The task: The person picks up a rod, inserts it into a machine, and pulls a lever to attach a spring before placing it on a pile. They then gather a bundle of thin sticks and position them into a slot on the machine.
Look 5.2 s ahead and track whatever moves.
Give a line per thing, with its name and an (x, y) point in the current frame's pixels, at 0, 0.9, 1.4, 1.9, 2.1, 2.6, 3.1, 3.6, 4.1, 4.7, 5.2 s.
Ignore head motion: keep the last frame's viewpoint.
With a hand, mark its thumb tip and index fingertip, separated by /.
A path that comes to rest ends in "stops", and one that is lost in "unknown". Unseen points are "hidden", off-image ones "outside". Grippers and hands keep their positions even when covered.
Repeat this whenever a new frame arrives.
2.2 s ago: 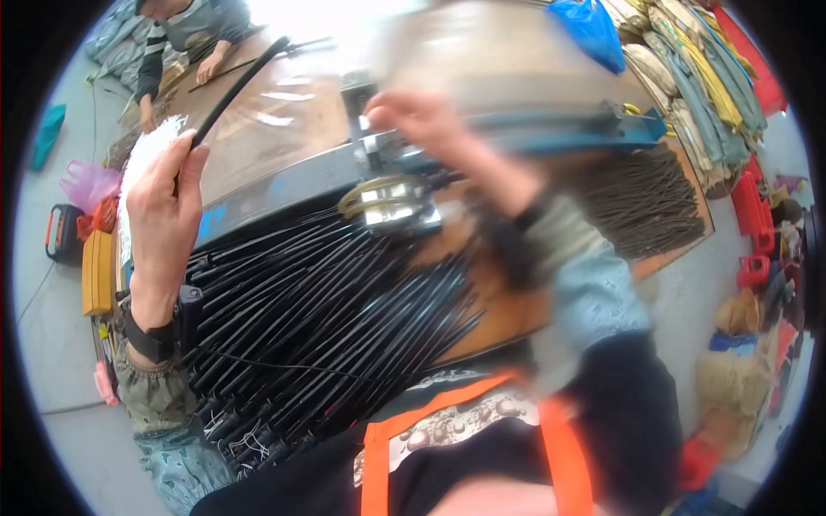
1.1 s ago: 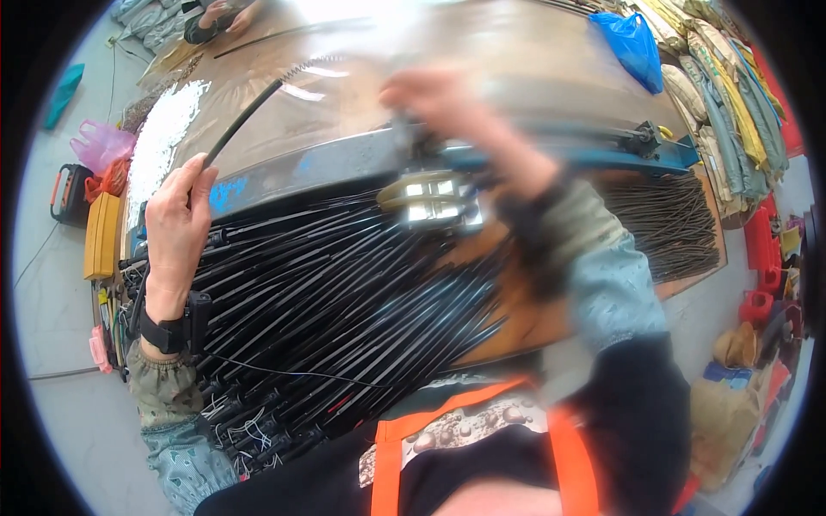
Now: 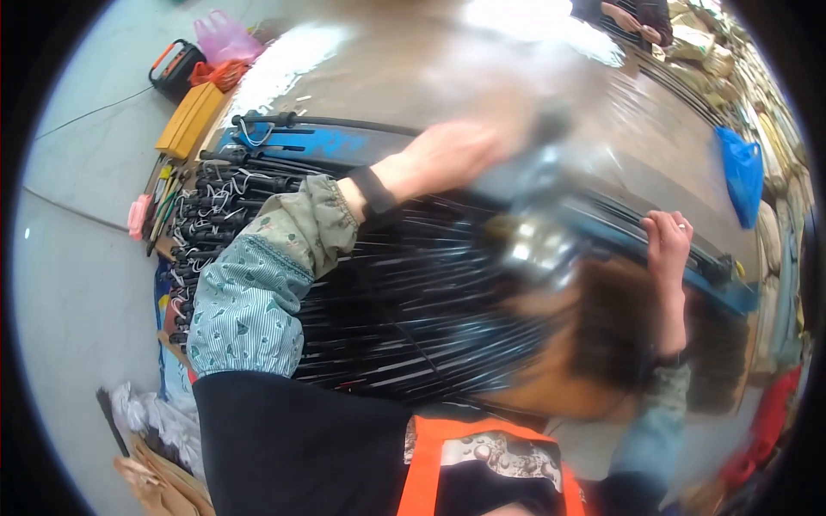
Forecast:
black umbrella shaft rod: (413, 134) (412, 139) (401, 128) hidden hidden hidden hidden hidden (451, 45) stops
black umbrella shaft rod: hidden hidden hidden hidden hidden hidden (415, 353) (508, 321) (626, 249) (614, 229) (547, 215)
long thin coil spring: hidden hidden hidden hidden hidden hidden hidden (611, 335) (695, 328) (684, 317) (649, 293)
left hand: (492, 160)/(484, 152) (514, 157)/(500, 155) (507, 148)/(501, 145) (455, 133)/(458, 125) (478, 336)/(478, 336) (560, 298)/(558, 294) (597, 324)/(593, 322) (583, 342)/(599, 333) (646, 274)/(662, 272) (632, 256)/(651, 252) (573, 240)/(605, 236)
right hand: (647, 217)/(649, 219) (624, 250)/(628, 233) (599, 254)/(603, 241) (576, 375)/(577, 368) (577, 373)/(579, 363) (593, 331)/(595, 331) (621, 296)/(618, 311) (626, 341)/(626, 334) (691, 321)/(707, 311) (687, 320)/(703, 312) (640, 311)/(658, 288)

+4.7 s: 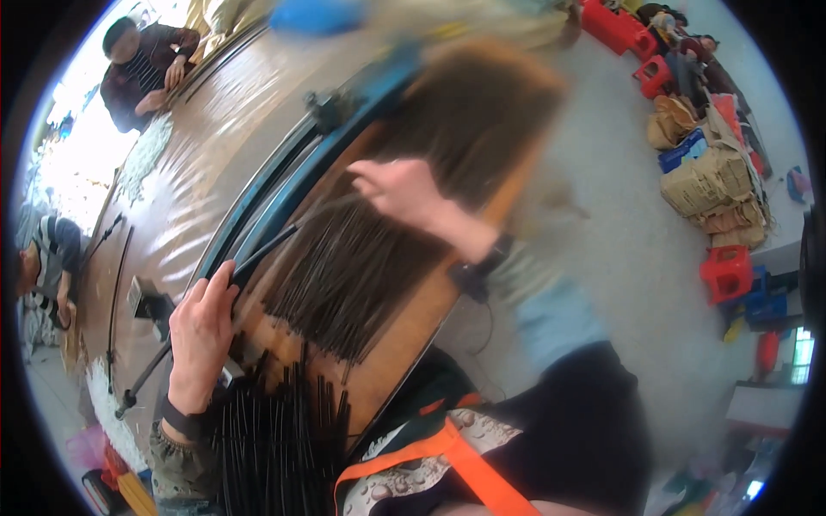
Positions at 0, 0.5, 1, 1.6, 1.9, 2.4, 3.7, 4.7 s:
black umbrella shaft rod: (185, 329) (159, 406) (169, 409) (176, 434) (118, 439) (137, 459) (154, 402) (153, 383)
long thin coil spring: (338, 203) (255, 289) (238, 306) (223, 318) (112, 284) (94, 332) hidden hidden
left hand: (228, 290)/(229, 265) (190, 370)/(186, 345) (187, 395)/(177, 373) (185, 415)/(174, 395) (121, 425)/(110, 416) (138, 455)/(130, 450) (173, 344)/(171, 348) (169, 344)/(168, 350)
right hand: (361, 184)/(357, 158) (271, 305)/(253, 276) (241, 302)/(238, 290) (231, 304)/(210, 303) (194, 295)/(189, 290) (151, 337)/(152, 330) (243, 202)/(249, 196) (250, 298)/(243, 294)

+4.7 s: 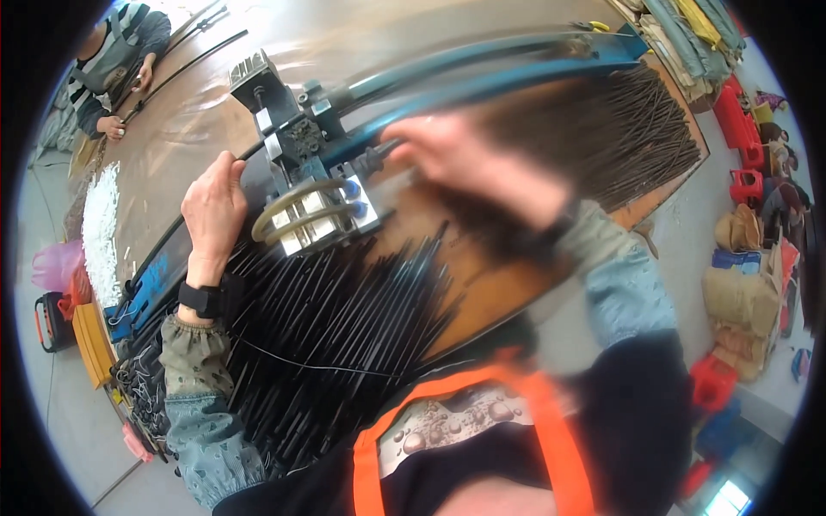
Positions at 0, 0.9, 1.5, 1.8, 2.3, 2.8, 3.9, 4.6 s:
black umbrella shaft rod: hidden hidden (302, 298) (303, 288) (311, 294) (310, 275) (351, 219) (355, 233)
long thin coil spring: hidden hidden hidden (444, 173) (464, 177) hidden hidden hidden
small black machine lever: (381, 152) hidden hidden hidden (384, 117) stops
left hand: (243, 163)/(237, 170) (295, 316)/(289, 309) (375, 249)/(390, 208) (360, 245)/(373, 204) (425, 227)/(427, 213) (478, 205)/(477, 199) (541, 157)/(536, 157) (556, 172)/(557, 148)
right hand: (401, 155)/(395, 147) (454, 157)/(446, 150) (424, 205)/(410, 190) (457, 168)/(452, 163) (485, 173)/(450, 159) (535, 157)/(495, 126) (574, 101)/(567, 67) (520, 118)/(494, 101)

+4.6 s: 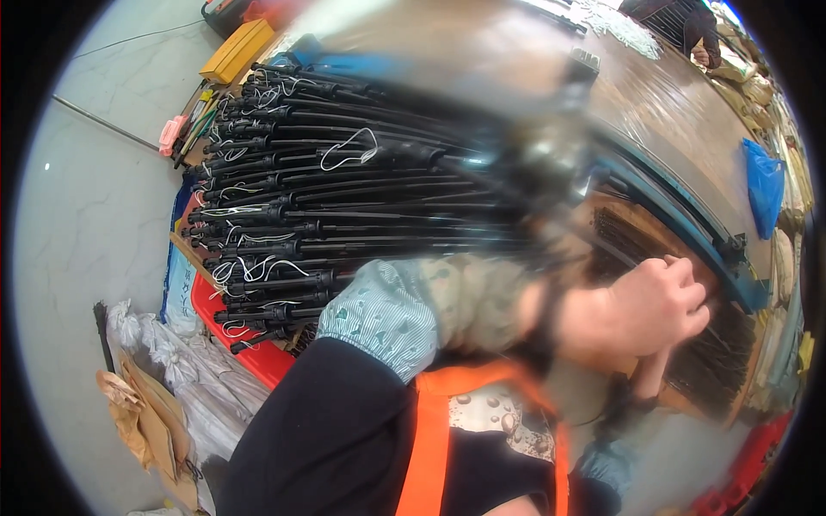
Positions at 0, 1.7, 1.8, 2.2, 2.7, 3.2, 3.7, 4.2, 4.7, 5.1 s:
black umbrella shaft rod: (542, 213) (667, 178) (668, 178) (649, 124) (568, 98) (529, 34) (405, 9) (408, 16) (415, 28) (473, 54)
long thin coil spring: hidden (692, 266) (692, 266) (696, 233) (649, 207) (654, 130) (573, 13) (545, 17) (567, 73) hidden
left hand: (677, 319)/(691, 305) (651, 194)/(678, 204) (651, 191)/(677, 202) (627, 139)/(650, 150) (562, 121)/(601, 129) (519, 57)/(553, 50) (414, 21)/(418, 5) (417, 25)/(420, 12) (425, 34)/(431, 25) (540, 94)/(535, 93)
right hand: (672, 280)/(669, 254) (698, 262)/(715, 248) (694, 261)/(710, 246) (685, 242)/(700, 227) (654, 209)/(664, 192) (656, 190)/(664, 174) (573, 78)/(572, 75) (539, 85)/(542, 81) (622, 130)/(621, 129) (685, 188)/(685, 191)

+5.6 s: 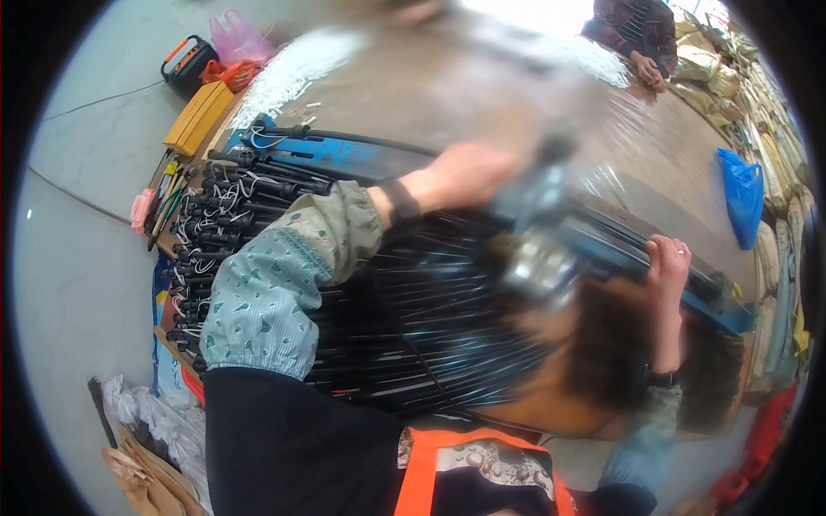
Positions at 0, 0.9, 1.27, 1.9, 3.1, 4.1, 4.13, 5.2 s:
black umbrella shaft rod: (419, 150) (414, 142) (410, 104) stops
black umbrella shaft rod: hidden hidden hidden (377, 259) (348, 269) (439, 263) (444, 255) (622, 254)
left hand: (508, 178)/(497, 175) (505, 169)/(495, 166) (447, 178)/(456, 178) (401, 280)/(423, 262) (459, 313)/(469, 297) (566, 339)/(580, 325) (563, 334)/(577, 318) (633, 279)/(649, 280)
right hand: (652, 243)/(653, 242) (587, 281)/(596, 272) (594, 299)/(606, 295) (594, 297)/(599, 292) (587, 336)/(590, 322) (616, 334)/(611, 337) (620, 336)/(614, 336) (673, 317)/(696, 303)

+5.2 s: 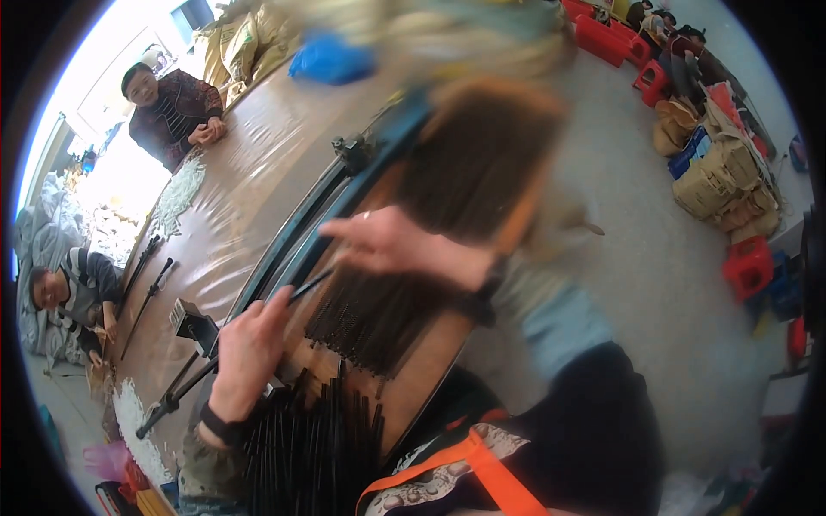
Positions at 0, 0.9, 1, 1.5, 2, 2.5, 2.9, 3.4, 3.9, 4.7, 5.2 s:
black umbrella shaft rod: (232, 348) (199, 405) (203, 410) (193, 399) (207, 429) (219, 441) (210, 440) (150, 453) (158, 475) (160, 467) (167, 454)
long thin coil spring: (343, 263) (283, 311) (283, 315) (277, 312) (280, 348) (283, 354) (281, 326) (154, 313) (143, 371) (149, 356) (158, 346)
left hand: (268, 324)/(272, 304) (254, 354)/(248, 327) (252, 361)/(247, 332) (226, 371)/(227, 342) (230, 402)/(230, 374) (249, 411)/(245, 380) (234, 415)/(221, 389) (159, 435)/(141, 414) (163, 472)/(143, 454) (164, 465)/(148, 451) (169, 439)/(158, 427)
right hand: (346, 245)/(331, 216) (306, 280)/(275, 249) (305, 291)/(274, 259) (288, 297)/(289, 291) (281, 350)/(269, 334) (284, 360)/(272, 347) (309, 314)/(299, 299) (207, 327)/(208, 322) (181, 354)/(176, 351) (199, 362)/(196, 360) (213, 357)/(213, 356)

